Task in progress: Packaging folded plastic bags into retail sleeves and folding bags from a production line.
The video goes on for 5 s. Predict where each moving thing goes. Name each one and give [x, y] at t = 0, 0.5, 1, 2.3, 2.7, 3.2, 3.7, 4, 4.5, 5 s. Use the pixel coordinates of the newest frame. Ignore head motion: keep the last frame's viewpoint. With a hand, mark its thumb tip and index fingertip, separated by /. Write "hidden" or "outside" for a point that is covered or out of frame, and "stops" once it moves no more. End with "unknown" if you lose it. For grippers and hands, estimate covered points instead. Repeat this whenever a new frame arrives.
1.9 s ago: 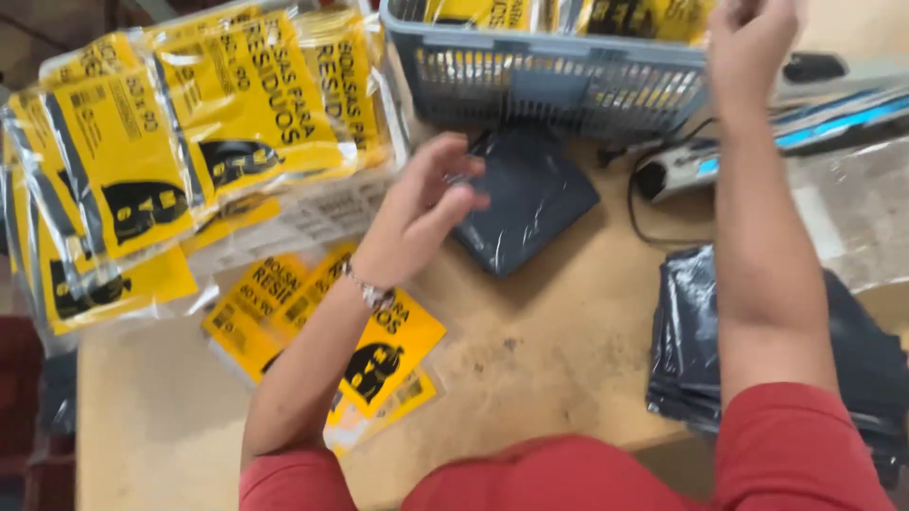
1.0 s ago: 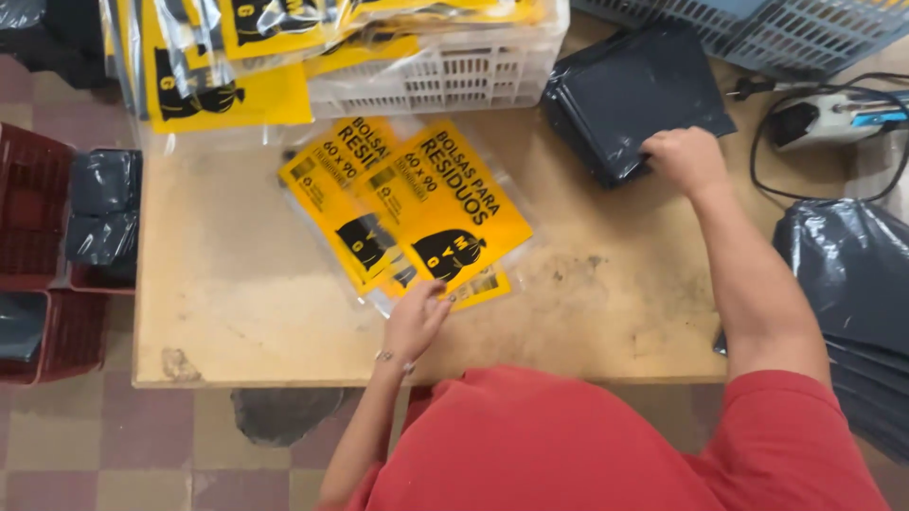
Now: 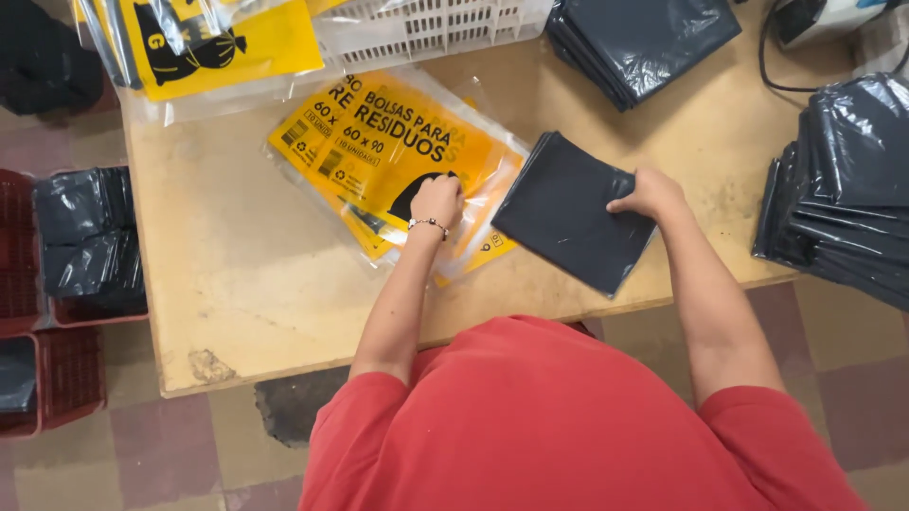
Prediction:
folded black bag bundle: [575, 213] [578, 228] [553, 232] [496, 277] [477, 276] [483, 311] hidden hidden hidden hidden
yellow printed retail sleeve: [408, 156] [404, 153] [404, 152] [419, 149] [422, 152] [457, 229] [452, 209] [272, 214] [261, 262] [268, 262]
folded black bag bundle: [650, 35] [650, 35] [650, 35] [650, 35] [650, 35] [650, 35] [650, 35] [650, 35] [646, 18] [632, 114]
left hand: [465, 196]/[457, 196] [465, 197]/[460, 196] [464, 195]/[462, 195] [491, 201]/[486, 176] [426, 242]/[402, 223] [427, 324]/[425, 317] [426, 264]/[425, 254] [231, 274]/[230, 260] [361, 265]/[353, 256] [451, 229]/[437, 195]
right hand: [604, 211]/[634, 183] [620, 235]/[619, 219] [597, 246]/[597, 226] [521, 261]/[515, 235] [516, 184]/[525, 181] [538, 272]/[546, 278] [477, 243]/[476, 246] [631, 106]/[627, 83] [647, 74]/[648, 84] [608, 181]/[607, 180]

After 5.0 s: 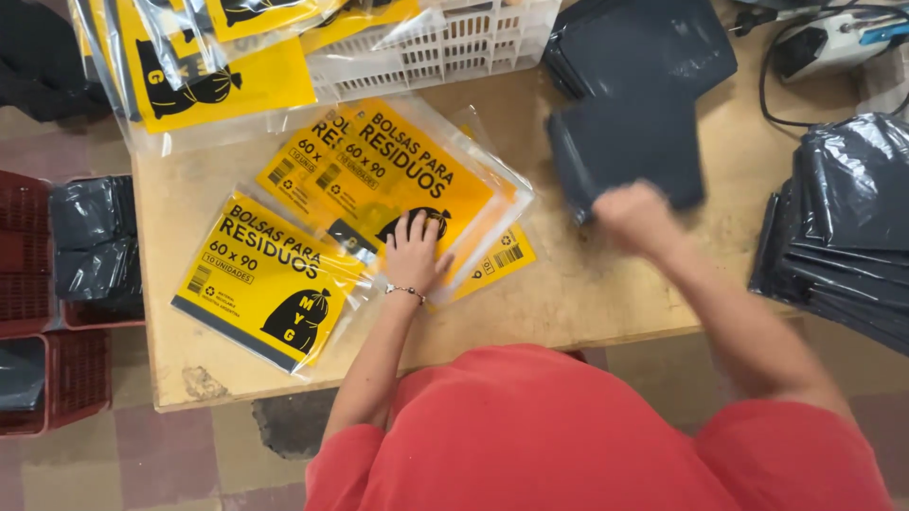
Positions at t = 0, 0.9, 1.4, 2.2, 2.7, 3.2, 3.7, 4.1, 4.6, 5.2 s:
folded black bag bundle: [628, 153] [587, 281] [561, 275] [558, 270] [492, 298] [471, 298] [470, 336] hidden hidden hidden
yellow printed retail sleeve: [405, 177] [400, 196] [408, 195] [408, 197] [426, 179] [430, 189] [454, 286] [382, 278] [263, 277] [262, 295]
folded black bag bundle: [646, 50] [646, 50] [646, 50] [646, 50] [646, 50] [646, 50] [646, 50] [646, 50] [645, 57] [577, 243]
yellow printed retail sleeve: hidden hidden hidden hidden hidden [336, 197] [336, 197] [336, 197] [336, 197] [355, 188]
left hand: [450, 256]/[437, 222] [458, 225]/[454, 230] [481, 226]/[474, 228] [480, 220]/[480, 219] [492, 227]/[488, 207] [400, 274]/[393, 269] [447, 362]/[433, 336] [346, 294]/[346, 276] [306, 312]/[300, 312] [410, 239]/[394, 227]
right hand: [606, 214]/[605, 213] [608, 266]/[624, 255] [606, 268]/[609, 247] [597, 271]/[598, 256] [513, 288]/[512, 259] [509, 233]/[517, 239] [527, 312]/[534, 323] [559, 203]/[548, 188] [639, 131]/[641, 119] [555, 258]/[559, 223]

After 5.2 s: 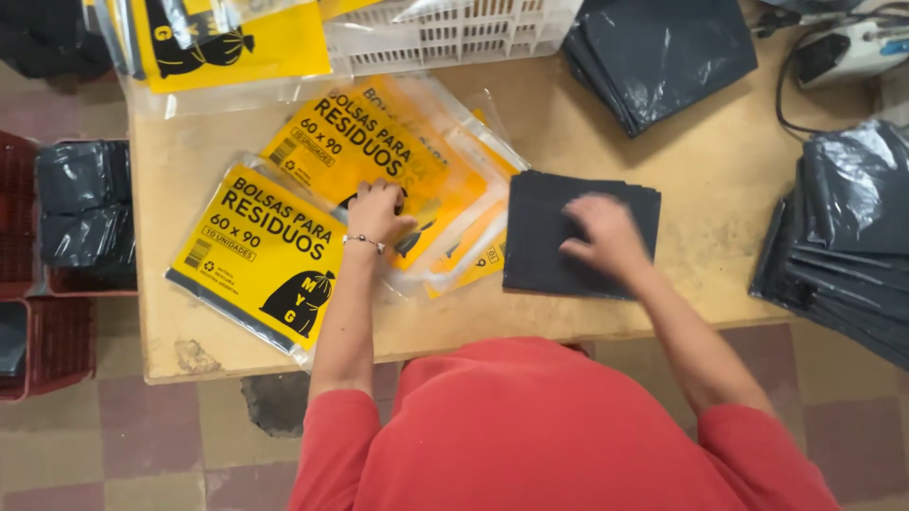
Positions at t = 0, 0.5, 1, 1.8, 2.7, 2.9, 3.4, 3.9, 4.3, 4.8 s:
folded black bag bundle: [582, 234] [573, 245] [598, 271] [498, 284] [496, 326] [498, 336] hidden hidden hidden hidden
yellow printed retail sleeve: [362, 163] [366, 168] [400, 172] [411, 169] [476, 241] [491, 267] [402, 248] [264, 259] stops
folded black bag bundle: [668, 54] [668, 54] [668, 54] [668, 54] [668, 54] [668, 54] [668, 54] [670, 43] [654, 95] [598, 250]
left hand: [413, 221]/[398, 207] [417, 208]/[410, 209] [456, 212]/[451, 211] [491, 214]/[483, 189] [445, 337]/[439, 327] [448, 345]/[444, 333] [339, 278]/[338, 255] [323, 294]/[312, 281] [398, 246]/[397, 231] [426, 239]/[411, 210]
right hand: [560, 249]/[566, 213] [596, 242]/[625, 224] [629, 282]/[627, 270] [515, 275]/[511, 254] [558, 300]/[564, 304] [565, 323]/[565, 335] [595, 190]/[590, 177] [660, 100]/[657, 105] [628, 167]/[627, 161] [610, 246]/[640, 199]

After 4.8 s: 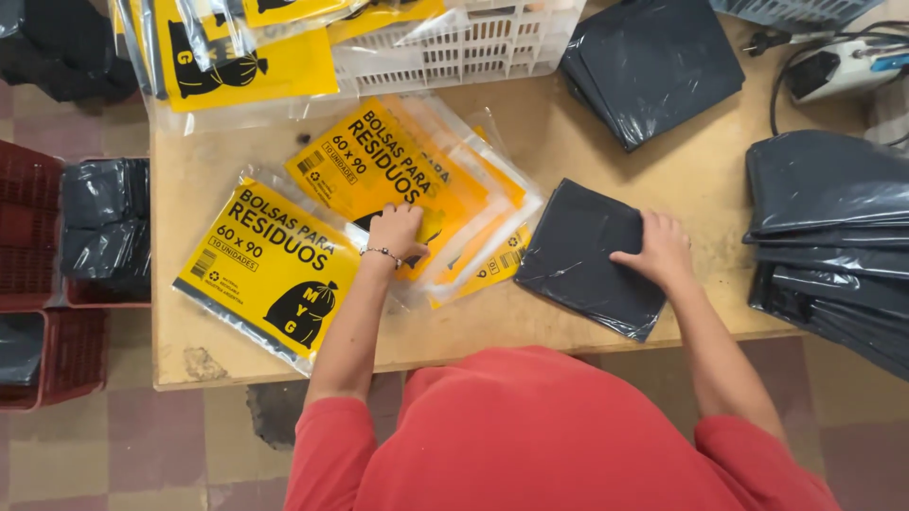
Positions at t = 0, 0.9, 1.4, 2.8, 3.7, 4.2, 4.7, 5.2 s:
folded black bag bundle: [596, 258] [597, 296] [572, 283] [463, 310] [463, 310] [465, 346] [366, 301] hidden
yellow printed retail sleeve: [372, 177] [420, 182] [426, 185] [438, 171] [508, 178] [474, 269] [369, 253] [265, 259]
left hand: [430, 249]/[416, 221] [476, 225]/[471, 226] [486, 220]/[482, 225] [401, 262]/[380, 251] [434, 237]/[429, 244] [440, 347]/[421, 341] [302, 273]/[299, 266] [329, 290]/[316, 292]
right hand: [611, 255]/[639, 209] [627, 296]/[631, 283] [606, 286]/[609, 276] [512, 223]/[513, 225] [554, 256]/[555, 260] [541, 304]/[541, 308] [536, 250]/[533, 244] [773, 219]/[770, 215]

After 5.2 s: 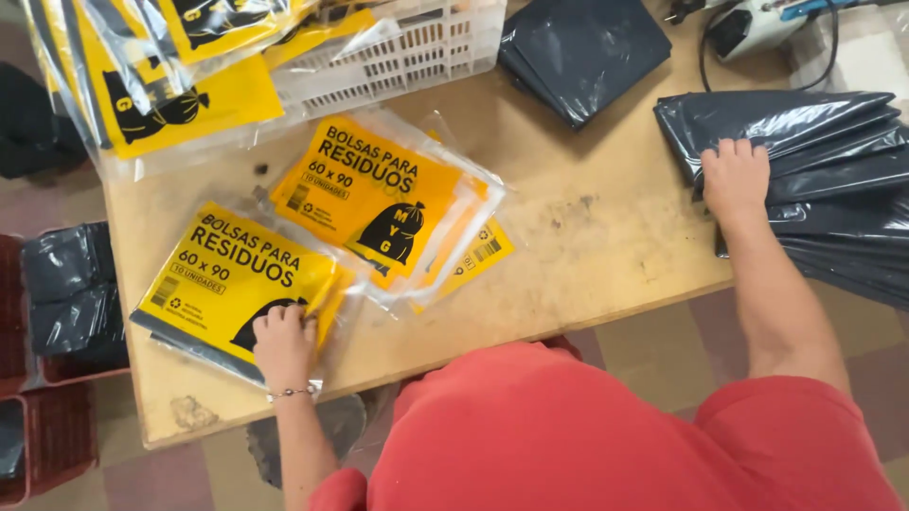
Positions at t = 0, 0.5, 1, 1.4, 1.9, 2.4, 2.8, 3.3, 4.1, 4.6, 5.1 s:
folded black bag bundle: [774, 135] [761, 133] [561, 225] [555, 241] [557, 257] [558, 269] [548, 269] [523, 269] [481, 268] [520, 330] hidden
yellow printed retail sleeve: [362, 196] [367, 189] [359, 192] [379, 195] [374, 195] [399, 196] [404, 193] [402, 186] [405, 181] [509, 255] [428, 271]
left hand: [309, 312]/[296, 316] [437, 241]/[426, 227] [439, 231]/[423, 225] [440, 225]/[434, 230] [444, 222]/[439, 221] [473, 218]/[460, 225] [467, 222]/[461, 217] [481, 218]/[469, 200] [409, 269]/[392, 255] [466, 342]/[466, 332] [373, 332]/[413, 337]
right hand: [720, 171]/[716, 167] [740, 152]/[739, 151] [536, 267]/[541, 256] [576, 234]/[597, 192] [586, 248]/[593, 231] [588, 276]/[601, 274] [594, 274]/[593, 254] [558, 273]/[554, 253] [488, 181]/[496, 187] [578, 305]/[589, 313] [383, 268]/[404, 295]

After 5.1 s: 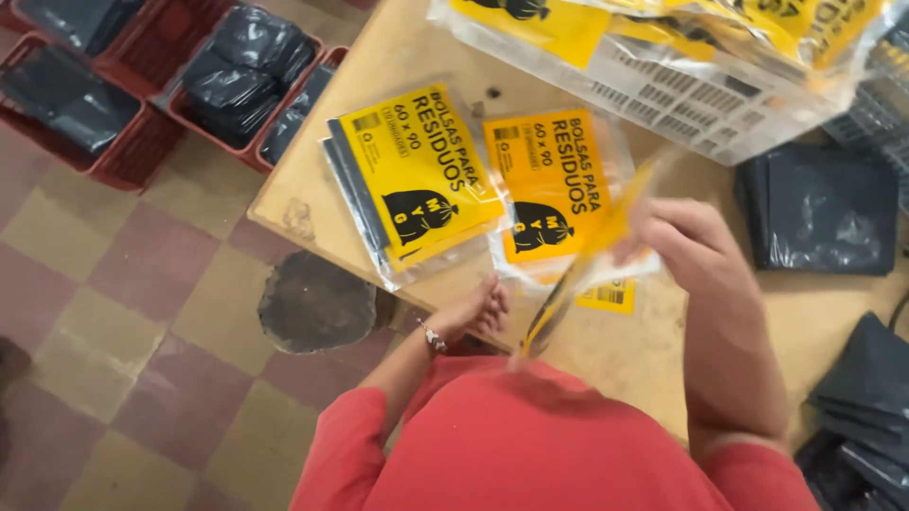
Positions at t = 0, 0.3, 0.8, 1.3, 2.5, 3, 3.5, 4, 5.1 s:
yellow printed retail sleeve: [589, 263] [483, 145] [423, 172] [409, 223] outside outside outside hidden hidden
folded black bag bundle: [824, 209] [824, 209] [824, 209] [824, 209] [824, 209] [824, 209] [810, 203] [760, 248] [637, 313]
left hand: [494, 272]/[510, 302] [438, 220]/[431, 221] [379, 206]/[345, 196] [377, 245]/[366, 248] outside [814, 278]/[814, 248] [672, 343]/[671, 332] [641, 284]/[634, 287] [603, 273]/[594, 257]
right hand: [639, 228]/[627, 260] [555, 156]/[544, 180] [466, 159]/[481, 144] [426, 221]/[432, 207] outside outside [781, 261]/[786, 232] [733, 269]/[734, 264] [659, 288]/[676, 260]

